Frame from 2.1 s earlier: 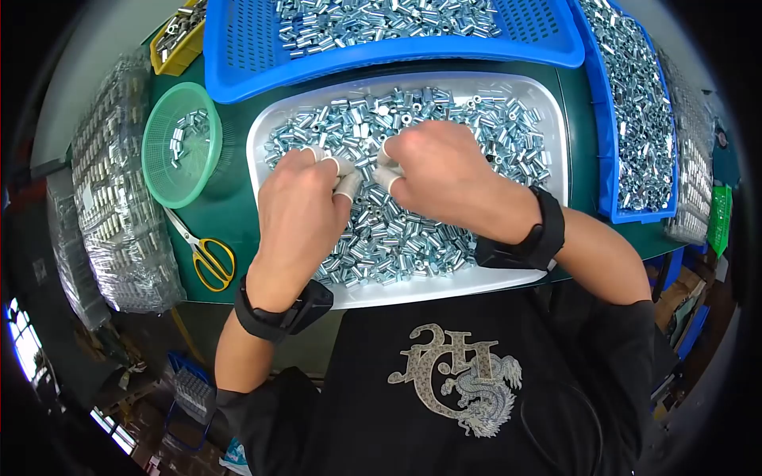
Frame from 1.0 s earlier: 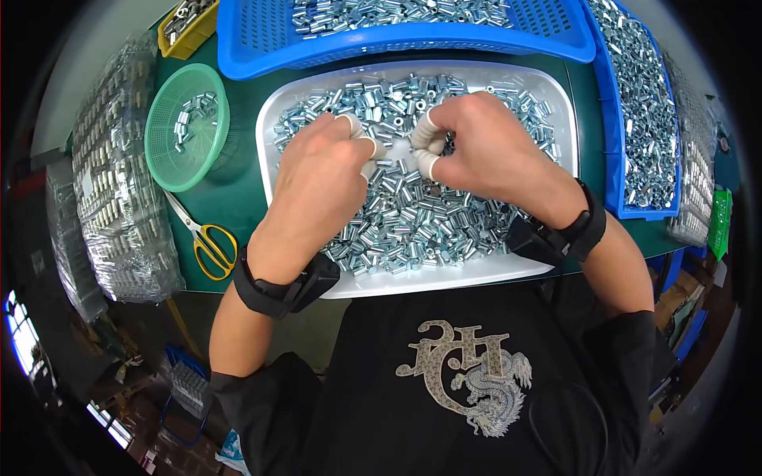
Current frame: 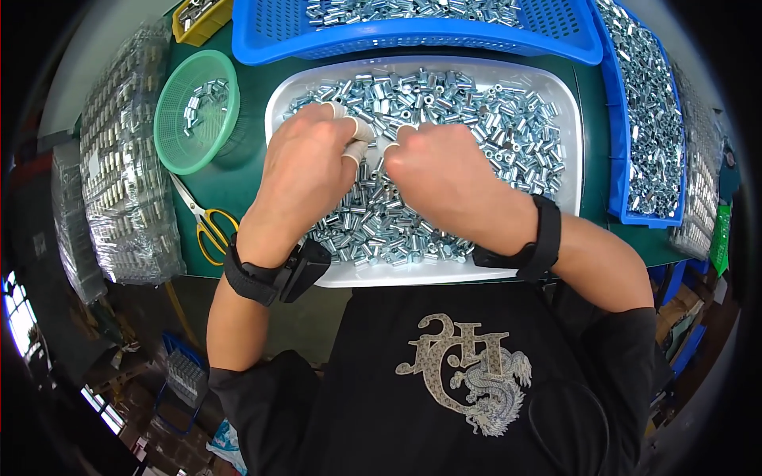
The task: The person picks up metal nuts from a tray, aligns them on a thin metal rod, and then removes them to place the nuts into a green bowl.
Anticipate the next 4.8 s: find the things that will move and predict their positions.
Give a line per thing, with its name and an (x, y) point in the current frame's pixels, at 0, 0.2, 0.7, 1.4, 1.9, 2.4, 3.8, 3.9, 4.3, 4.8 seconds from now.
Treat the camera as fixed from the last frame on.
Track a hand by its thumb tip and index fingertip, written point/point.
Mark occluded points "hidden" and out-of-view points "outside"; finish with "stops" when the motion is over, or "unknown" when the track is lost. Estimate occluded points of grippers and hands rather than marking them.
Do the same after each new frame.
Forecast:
small bunch of silver nuts: hidden hidden (467, 152) (464, 173) (516, 262) (512, 274) (479, 243) (485, 160) (522, 65) (516, 113)
left hand: (350, 149)/(358, 138) (348, 152)/(355, 142) (367, 154)/(365, 142) (372, 158)/(375, 145) (375, 162)/(371, 148) (366, 171)/(364, 153) (459, 250)/(466, 212) (462, 170)/(468, 126) (500, 105)/(511, 40) (525, 171)/(555, 155)
right hand: (410, 171)/(408, 169) (416, 162)/(413, 156) (472, 161)/(469, 146) (469, 187)/(467, 170) (512, 269)/(518, 244) (507, 275)/(514, 253) (488, 248)/(491, 212) (490, 173)/(491, 131) (523, 78)/(514, 63) (578, 194)/(581, 185)

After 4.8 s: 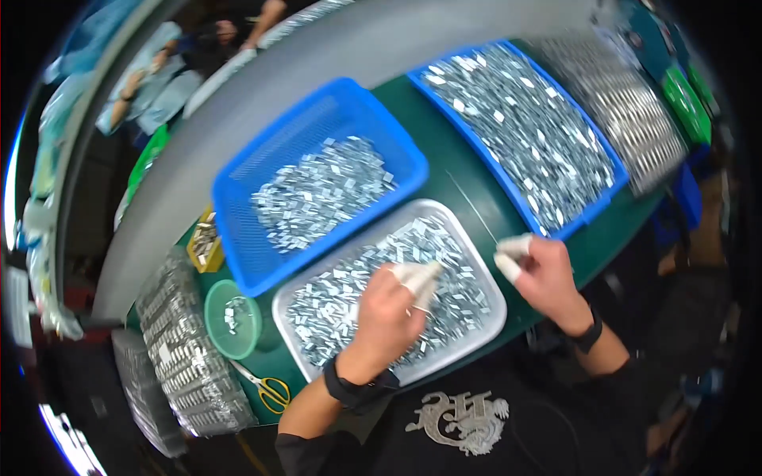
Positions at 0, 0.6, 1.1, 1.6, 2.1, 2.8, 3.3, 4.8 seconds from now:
thin metal rod tool: hidden (551, 254) (554, 269) (544, 275) (542, 275) (539, 260) (549, 271) (566, 278)
small bunch of silver nuts: (397, 261) (418, 286) hidden hidden hidden (510, 260) (511, 271) hidden
left hand: (432, 286)/(438, 266) (422, 293)/(425, 279) (500, 281)/(504, 269) (509, 262)/(512, 256) (514, 266)/(506, 269) (508, 255)/(497, 268) (513, 256)/(495, 268) (516, 266)/(494, 267)
right hand: (498, 263)/(498, 254) (546, 277)/(545, 262) (553, 286)/(547, 275) (535, 283)/(529, 281) (530, 285)/(527, 277) (537, 283)/(528, 269) (544, 282)/(533, 270) (553, 287)/(550, 282)

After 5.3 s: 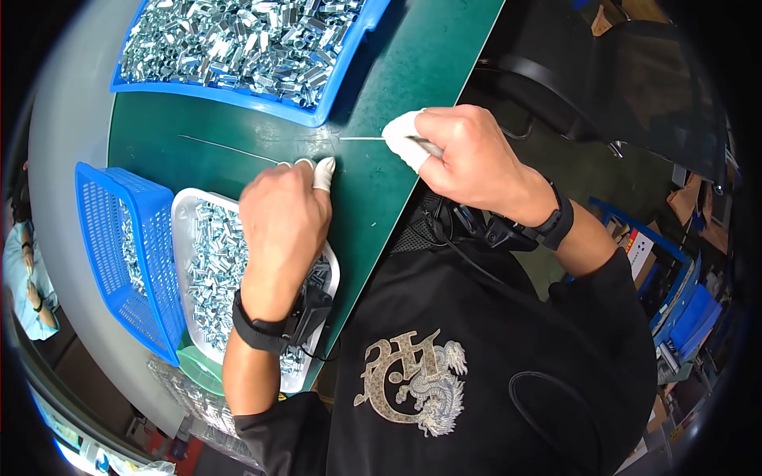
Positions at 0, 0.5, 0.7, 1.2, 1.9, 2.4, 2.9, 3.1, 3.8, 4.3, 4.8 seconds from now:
thin metal rod tool: (388, 139) (364, 172) (354, 181) (332, 185) (353, 175) (354, 170) (334, 160) (339, 174) (337, 152) (376, 134) (376, 161)
small bunch of silver nuts: hidden (313, 186) (322, 188) (311, 189) hidden hidden (316, 169) (323, 183) (312, 162) (301, 179) (290, 199)
left hand: (319, 164)/(298, 186) (297, 177)/(310, 194) (306, 180)/(312, 199) (301, 178)/(307, 203) (326, 190)/(328, 197) (325, 162)/(329, 185) (306, 157)/(311, 189) (311, 163)/(311, 196) (301, 151)/(304, 180) (304, 144)/(284, 167) (269, 193)/(288, 200)
right hand: (405, 144)/(398, 134) (383, 174)/(372, 163) (374, 182)/(360, 172) (365, 175)/(340, 170) (382, 170)/(358, 168) (378, 161)/(356, 159) (371, 162)/(342, 157) (382, 165)/(351, 164) (372, 160)/(352, 155) (405, 133)/(396, 130) (398, 161)/(385, 155)

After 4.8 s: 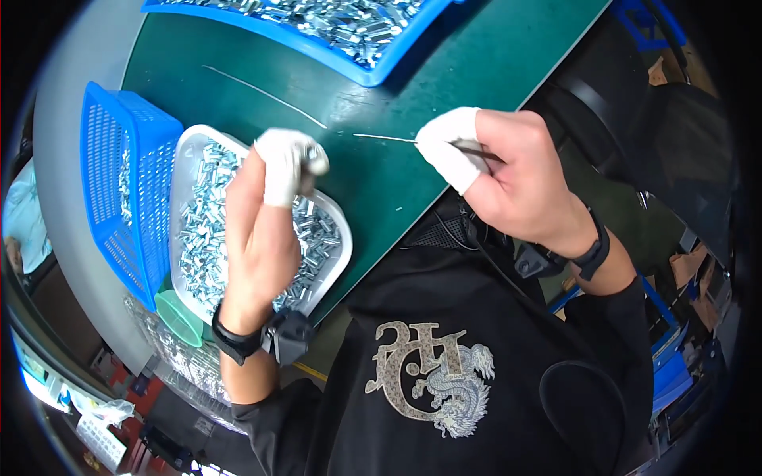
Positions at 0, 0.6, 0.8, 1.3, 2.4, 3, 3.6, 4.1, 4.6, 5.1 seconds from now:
thin metal rod tool: (419, 142) (256, 293) (238, 309) (232, 317) (325, 89) (205, 148) stops
small bunch of silver nuts: (313, 159) (284, 316) (264, 316) (262, 319) hidden hidden hidden hidden hidden hidden
left hand: (291, 148)/(310, 161) (278, 322)/(277, 297) (282, 328)/(261, 299) (280, 319)/(249, 307) (127, 255)/(115, 253) (249, 265)/(243, 260) (243, 277)/(237, 274) (252, 291)/(244, 284) (246, 275)/(240, 266) (238, 274)/(227, 264)
right hand: (440, 147)/(428, 137) (290, 302)/(267, 277) (273, 316)/(250, 296) (266, 316)/(246, 303) (355, 77)/(307, 67) (226, 229)/(217, 234) (244, 237)/(240, 236) (257, 241)/(250, 240) (235, 226)/(228, 221) (235, 250)/(226, 247)

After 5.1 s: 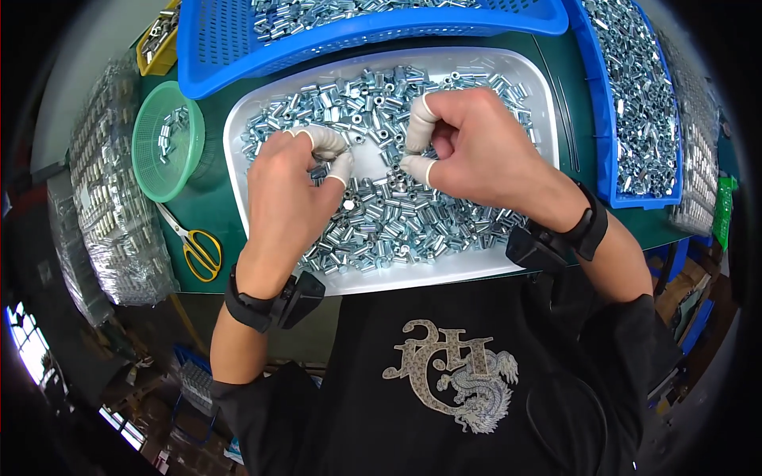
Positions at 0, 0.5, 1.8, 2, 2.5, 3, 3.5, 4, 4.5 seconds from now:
small bunch of silver nuts: hidden (413, 153) (425, 239) (418, 225) hidden hidden hidden hidden hidden
small bunch of silver nuts: hidden hidden hidden hidden hidden hidden (400, 150) (400, 171) (401, 191)
left hand: (341, 169)/(343, 150) (348, 160)/(356, 139) (410, 255)/(403, 232) (395, 250)/(390, 220) (337, 205)/(336, 181) (345, 202)/(348, 187) (363, 190)/(369, 179) (360, 202)/(363, 187) (391, 208)/(385, 184)
right hand: (415, 160)/(414, 148) (422, 165)/(411, 146) (434, 253)/(417, 227) (420, 239)/(407, 214) outside (396, 175)/(398, 164) (410, 154)/(413, 141) (407, 181)/(394, 163) (414, 196)/(403, 175)

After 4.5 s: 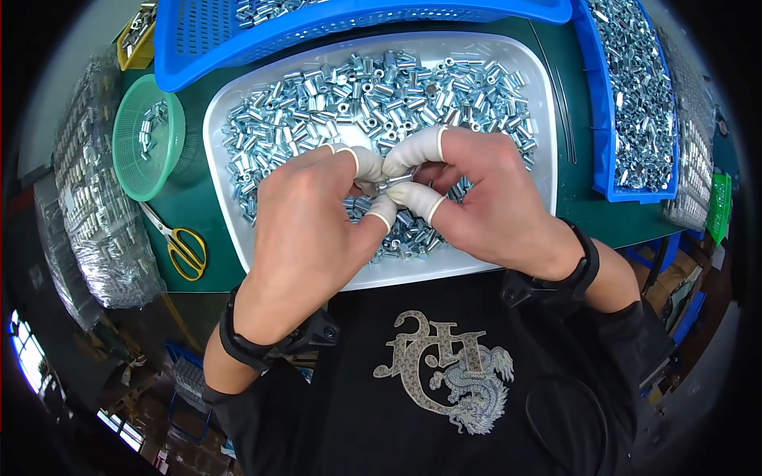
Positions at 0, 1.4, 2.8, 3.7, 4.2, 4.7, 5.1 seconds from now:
small bunch of silver nuts: (391, 182) (423, 233) hidden hidden hidden hidden hidden
small bunch of silver nuts: hidden hidden (395, 171) (381, 168) (378, 170) (420, 233) (440, 236)
left hand: (379, 201)/(373, 176) (410, 249)/(409, 220) (360, 184)/(363, 173) (366, 183)/(375, 162) (369, 186)/(377, 160) (408, 245)/(415, 211) (430, 253)/(435, 211)
right hand: (404, 188)/(392, 166) (435, 240)/(431, 217) (424, 177)/(417, 162) (417, 183)/(411, 176) (409, 181)/(403, 170) (437, 239)/(431, 217) (453, 244)/(450, 223)

